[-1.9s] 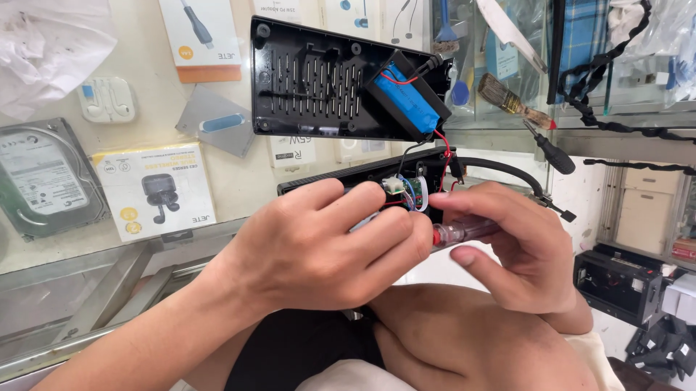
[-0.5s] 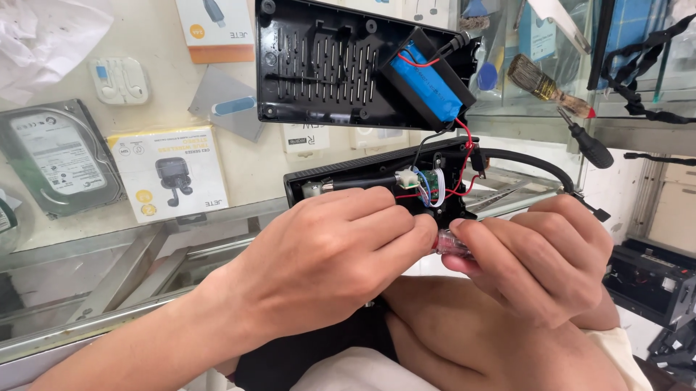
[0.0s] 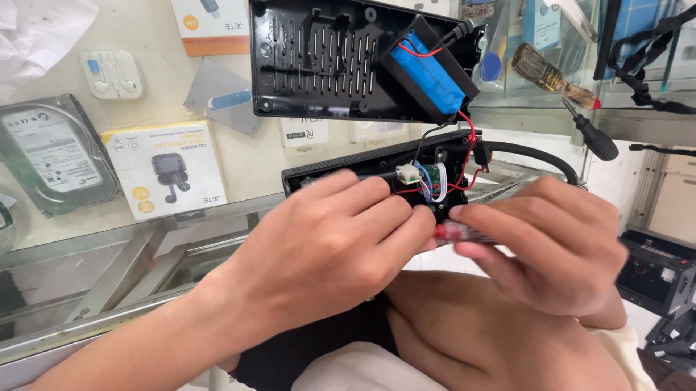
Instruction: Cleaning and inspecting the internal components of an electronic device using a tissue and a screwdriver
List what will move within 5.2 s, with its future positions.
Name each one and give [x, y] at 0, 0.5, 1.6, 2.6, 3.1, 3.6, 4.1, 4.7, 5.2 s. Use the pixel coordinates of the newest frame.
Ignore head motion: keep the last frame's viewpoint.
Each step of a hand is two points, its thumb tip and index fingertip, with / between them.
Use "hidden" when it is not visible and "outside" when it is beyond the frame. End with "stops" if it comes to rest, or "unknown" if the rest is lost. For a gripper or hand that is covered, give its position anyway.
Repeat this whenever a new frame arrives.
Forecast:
small screwdriver with clear red handle: [455, 232] outside [536, 132] stops
black-handled screwdriver: [593, 135] [593, 135] [626, 151] [581, 52] [565, 78] stops
green-handled screwdriver: hidden hidden hidden hidden hidden hidden [691, 79] [556, 203] [553, 217]
black device housing with motor, circuit board and hose: [383, 180] [395, 204] [395, 204] [395, 204] [395, 204] [395, 204] [395, 204] [395, 196] [395, 191]
left hand: [432, 222]/[396, 237] [418, 169]/[414, 133] [385, 148]/[408, 93] [393, 121]/[396, 67] [380, 111]/[390, 81] [384, 121]/[390, 91] [383, 132]/[389, 102] [377, 151]/[380, 150] [366, 144]/[358, 164]
right hand: [462, 244]/[468, 215] outside [614, 143]/[623, 125] [583, 58]/[580, 37] [581, 6]/outside outside/[353, 348] [410, 277]/[352, 266] [553, 214]/[553, 179] [559, 230]/[553, 190]

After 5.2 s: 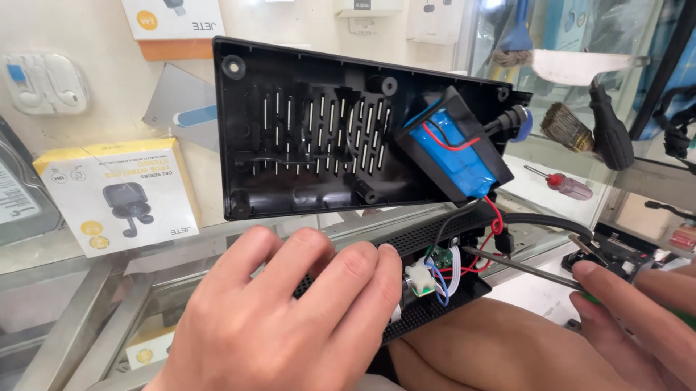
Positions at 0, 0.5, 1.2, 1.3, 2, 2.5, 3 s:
green-handled screwdriver: [582, 289] [585, 287] [607, 312] [607, 310] [620, 317] [604, 308] [600, 307]
black device housing with motor, circuit board and hose: [409, 272] [400, 272] [418, 271] [421, 273] [432, 276] [425, 272] [416, 268]
left hand: [383, 246]/[370, 264] [318, 263]/[336, 254] [319, 252]/[368, 269] [324, 247]/[369, 275] [382, 254]/[375, 281] [322, 247]/[372, 271] [305, 257]/[370, 259]
right hand: [585, 302]/[586, 260] [590, 299]/[591, 260] [618, 312]/[612, 291] [613, 317]/[609, 295] [624, 321]/[634, 305] [608, 311]/[608, 295] [594, 320]/[603, 293]

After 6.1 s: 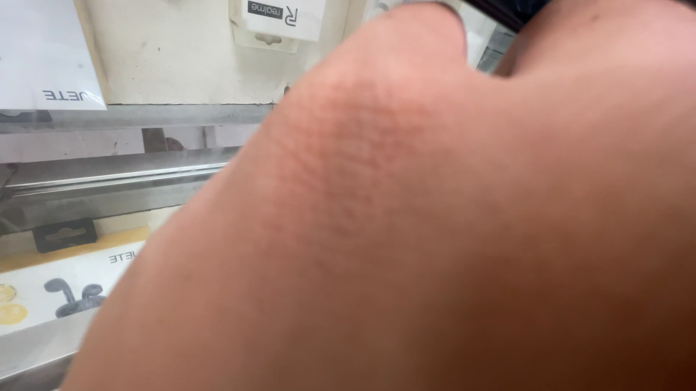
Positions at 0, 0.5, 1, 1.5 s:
left hand: [217, 80]/[225, 76] [223, 94]/[227, 89] [384, 191]/[388, 181] [512, 275]/[495, 275]

